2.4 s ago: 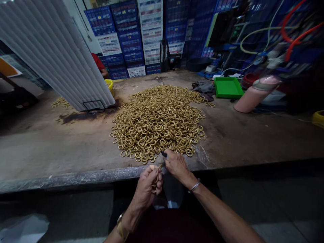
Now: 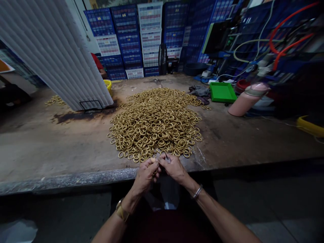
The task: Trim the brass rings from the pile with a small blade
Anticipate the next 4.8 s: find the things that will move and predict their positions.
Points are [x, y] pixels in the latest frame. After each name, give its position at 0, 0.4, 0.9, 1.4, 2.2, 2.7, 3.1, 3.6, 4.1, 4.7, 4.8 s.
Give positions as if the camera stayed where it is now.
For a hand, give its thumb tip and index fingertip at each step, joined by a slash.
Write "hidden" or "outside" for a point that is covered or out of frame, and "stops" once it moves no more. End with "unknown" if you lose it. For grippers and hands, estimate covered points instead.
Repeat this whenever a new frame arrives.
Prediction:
small dark blade: [167, 158] [168, 158] [159, 164] [166, 154] [171, 153] [167, 156] [168, 154] [168, 155] [165, 160] [164, 150] [162, 147]
bunch of brass rings: [154, 177] [153, 177] [152, 177] [150, 176] [150, 175] [148, 168] [153, 173] stops
brass ring: hidden hidden hidden [162, 154] [161, 158] [158, 162] [158, 160] [159, 161] [159, 159] [157, 162] hidden
left hand: [159, 161]/[158, 167] [158, 162]/[158, 165] [156, 160]/[156, 165] [153, 164]/[154, 169] [153, 161]/[153, 161] [157, 161]/[157, 161] [157, 159]/[157, 162] [158, 161]/[159, 164] [158, 160]/[158, 164] [156, 162]/[157, 166] [154, 162]/[156, 166]
right hand: [159, 158]/[160, 163] [161, 157]/[161, 162] [162, 167]/[159, 167] [165, 156]/[164, 153] [162, 157]/[164, 160] [159, 158]/[162, 161] [161, 155]/[162, 161] [160, 156]/[162, 161] [163, 160]/[161, 163] [167, 153]/[164, 148] [166, 151]/[163, 144]

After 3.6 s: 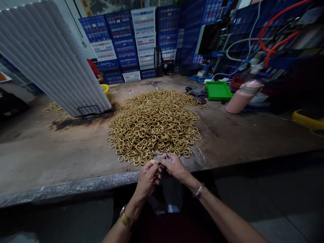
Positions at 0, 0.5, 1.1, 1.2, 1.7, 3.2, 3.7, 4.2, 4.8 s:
small dark blade: [168, 157] [165, 161] [164, 151] [162, 149] [163, 146] [167, 156] [169, 155] [162, 166] [160, 148]
bunch of brass rings: [155, 176] [156, 176] [153, 177] [154, 177] [152, 174] [150, 167] [153, 177] [153, 177] [151, 181]
brass ring: hidden hidden hidden hidden hidden [157, 160] [158, 162] [157, 163] [154, 170]
left hand: [158, 163]/[159, 166] [158, 162]/[158, 166] [156, 164]/[157, 168] [154, 164]/[157, 168] [153, 163]/[155, 167] [158, 162]/[160, 164] [158, 162]/[159, 167] [155, 161]/[156, 166] [153, 167]/[155, 172]
right hand: [160, 158]/[162, 163] [163, 162]/[161, 165] [167, 155]/[164, 149] [166, 152]/[162, 146] [165, 148]/[162, 146] [158, 158]/[162, 162] [160, 156]/[159, 161] [163, 168]/[159, 168] [160, 150]/[161, 147]

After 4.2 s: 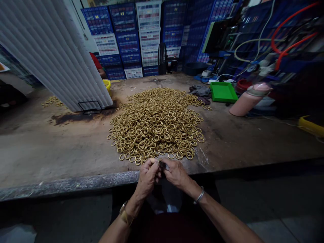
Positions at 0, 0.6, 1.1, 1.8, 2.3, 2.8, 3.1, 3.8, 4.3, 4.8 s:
small dark blade: [164, 166] [162, 148] [166, 146] [173, 155] [173, 158] [165, 169] [163, 168] [159, 146] [166, 148] [171, 154]
bunch of brass rings: [155, 178] [153, 182] [151, 175] [153, 169] [158, 181] hidden hidden hidden hidden hidden
brass ring: [159, 163] [157, 171] hidden hidden hidden hidden hidden hidden hidden hidden
brass ring: hidden hidden [162, 146] [162, 160] [163, 165] [162, 165] [159, 165] hidden hidden hidden
left hand: [158, 161]/[158, 167] [156, 168]/[157, 173] [152, 163]/[154, 166] [162, 164]/[164, 164] [162, 166]/[163, 169] [160, 165]/[161, 169] [160, 165]/[160, 171] unknown
right hand: [165, 169]/[161, 169] [163, 150]/[163, 147] [164, 147]/[163, 147] [164, 157]/[166, 161] [163, 159]/[165, 164] [169, 173]/[164, 172] [168, 171]/[164, 168] [162, 150]/[162, 146] [165, 149]/[164, 147] [166, 152]/[166, 154]

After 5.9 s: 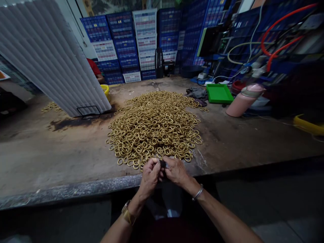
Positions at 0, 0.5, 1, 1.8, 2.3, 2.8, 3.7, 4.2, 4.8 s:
small dark blade: [164, 165] [166, 159] [162, 158] [167, 163] [161, 167] [162, 157] [166, 155] [167, 162] [164, 168]
bunch of brass rings: hidden hidden hidden hidden hidden [153, 190] [153, 173] hidden hidden
brass ring: [160, 162] [157, 165] [150, 178] hidden hidden hidden hidden hidden hidden
brass ring: hidden hidden hidden hidden hidden hidden [158, 158] [157, 163] [157, 166]
left hand: [161, 161]/[161, 165] [155, 168]/[157, 171] [148, 165]/[152, 171] [159, 167]/[160, 173] [157, 164]/[158, 169] [155, 169]/[157, 174] [155, 161]/[155, 159] [157, 166]/[159, 168] [158, 166]/[157, 172]
right hand: [166, 167]/[163, 166] [166, 161]/[165, 159] [163, 163]/[163, 160] [159, 162]/[163, 166] [163, 168]/[161, 170] [165, 160]/[163, 157] [159, 155]/[160, 156] [158, 161]/[160, 164] [161, 168]/[159, 169]

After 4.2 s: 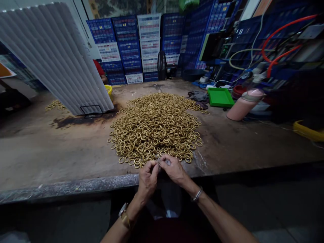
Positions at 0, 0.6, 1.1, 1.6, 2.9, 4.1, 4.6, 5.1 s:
small dark blade: [168, 162] [164, 168] [164, 161] [164, 154] [168, 161] [166, 155] [162, 151] [165, 161]
bunch of brass rings: hidden hidden [155, 189] [150, 182] [155, 179] [153, 186] [151, 179] [153, 176]
brass ring: [158, 163] [158, 165] [162, 172] hidden hidden hidden hidden hidden
left hand: [159, 165]/[160, 168] [159, 166]/[158, 171] [160, 172]/[159, 177] [152, 168]/[156, 169] [160, 164]/[160, 166] [157, 170]/[159, 174] [151, 165]/[155, 169] [155, 162]/[156, 164]
right hand: [160, 161]/[161, 164] [162, 167]/[159, 169] [166, 165]/[163, 162] [164, 156]/[166, 153] [160, 160]/[163, 166] [168, 159]/[166, 156] [166, 154]/[164, 152] [159, 159]/[160, 161]

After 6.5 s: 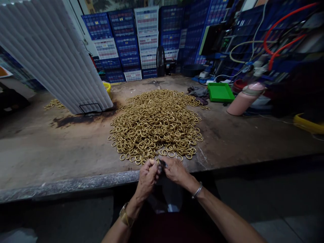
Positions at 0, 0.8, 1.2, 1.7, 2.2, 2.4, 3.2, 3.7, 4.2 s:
small dark blade: [163, 164] [168, 150] [167, 158] [165, 156] [167, 155] [167, 161] [162, 155] [161, 152] [160, 152]
bunch of brass rings: hidden [151, 174] [152, 171] [149, 166] [154, 174] [153, 175] [151, 185] [147, 175] [146, 174]
brass ring: hidden [161, 152] [159, 160] [155, 159] [157, 161] [157, 160] [154, 168] hidden hidden
left hand: [158, 163]/[158, 170] [152, 162]/[153, 165] [153, 158]/[154, 157] [156, 160]/[157, 161] [157, 161]/[157, 167] [156, 160]/[156, 165] [153, 167]/[154, 172] [147, 163]/[150, 165] [148, 161]/[149, 163]
right hand: [166, 165]/[162, 164] [166, 152]/[164, 153] [161, 159]/[156, 160] [158, 160]/[155, 162] [160, 156]/[162, 163] [161, 159]/[161, 165] [163, 158]/[161, 155] [166, 156]/[162, 153] [165, 155]/[162, 153]

